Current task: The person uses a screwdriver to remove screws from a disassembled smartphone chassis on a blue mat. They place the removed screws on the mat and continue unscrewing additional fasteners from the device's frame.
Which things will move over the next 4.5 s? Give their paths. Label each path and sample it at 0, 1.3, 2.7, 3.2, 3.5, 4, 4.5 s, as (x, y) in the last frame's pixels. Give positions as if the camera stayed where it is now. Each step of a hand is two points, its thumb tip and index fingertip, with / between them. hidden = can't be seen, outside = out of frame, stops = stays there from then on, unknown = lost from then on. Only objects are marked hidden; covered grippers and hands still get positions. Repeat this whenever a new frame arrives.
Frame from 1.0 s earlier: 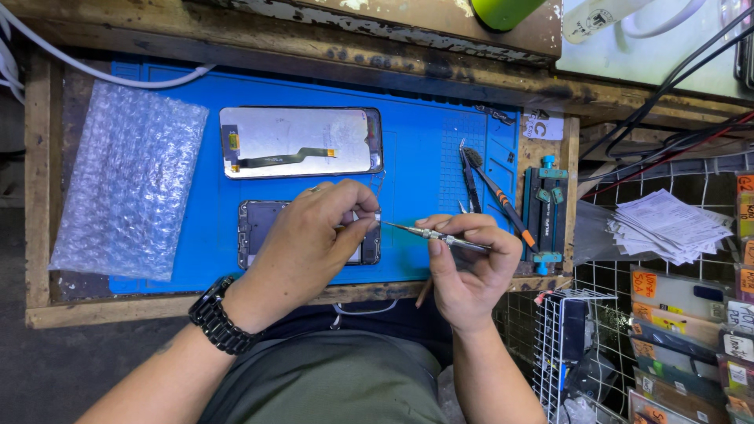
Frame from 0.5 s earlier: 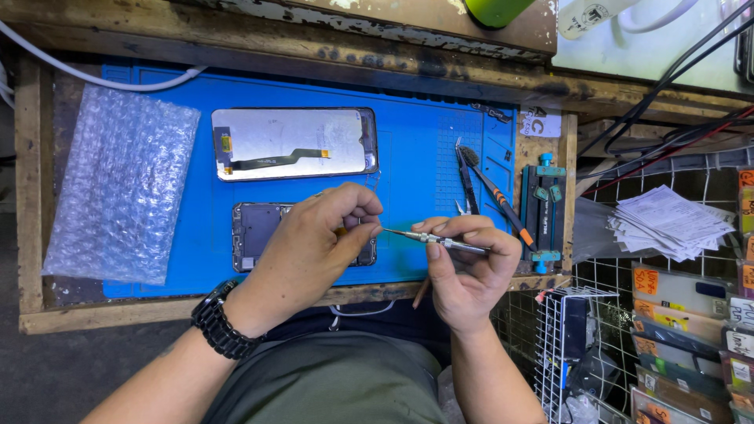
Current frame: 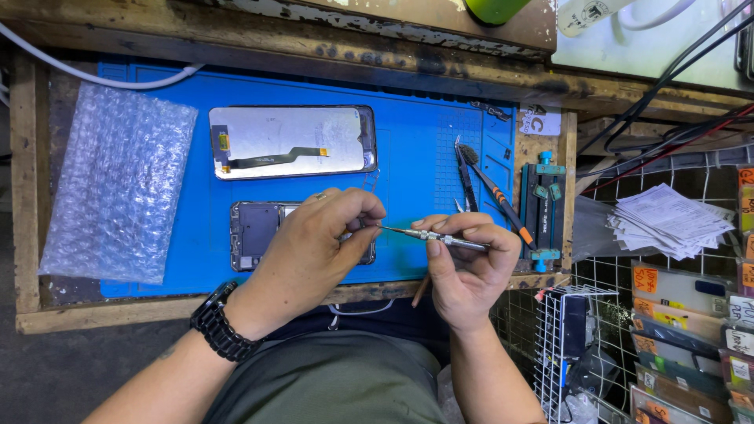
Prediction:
left hand: (376, 233)/(376, 220) (373, 237)/(377, 226) (375, 239)/(377, 229) (374, 241)/(378, 229) (372, 241)/(378, 229) (370, 235)/(378, 192) (348, 223)/(352, 182)

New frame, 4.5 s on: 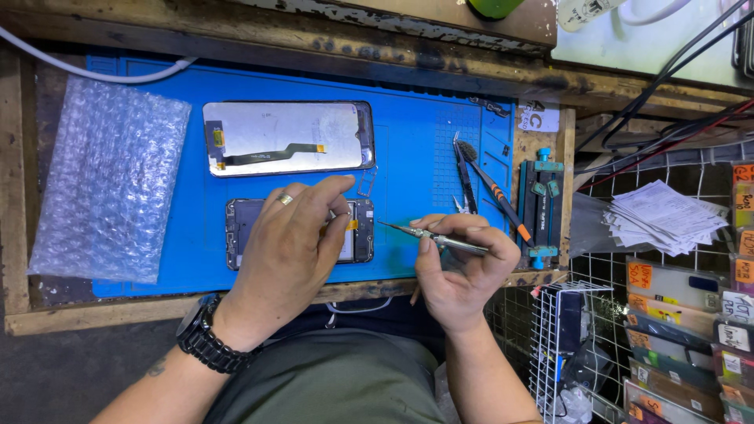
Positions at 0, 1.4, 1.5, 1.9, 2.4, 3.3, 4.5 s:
silver precision screwdriver: (432, 237) (423, 226) (418, 229) (413, 229) (412, 230) (414, 228) (388, 212)
left hand: (345, 220)/(349, 180) (341, 222)/(344, 190) (340, 222)/(344, 190) (341, 222)/(344, 190) (337, 228)/(351, 200) (342, 235)/(361, 207) (326, 237)/(344, 210)
right hand: (423, 240)/(471, 231) (410, 229)/(452, 224) (409, 231)/(447, 227) (401, 233)/(436, 229) (401, 232)/(434, 227) (401, 230)/(434, 223) (389, 230)/(418, 230)

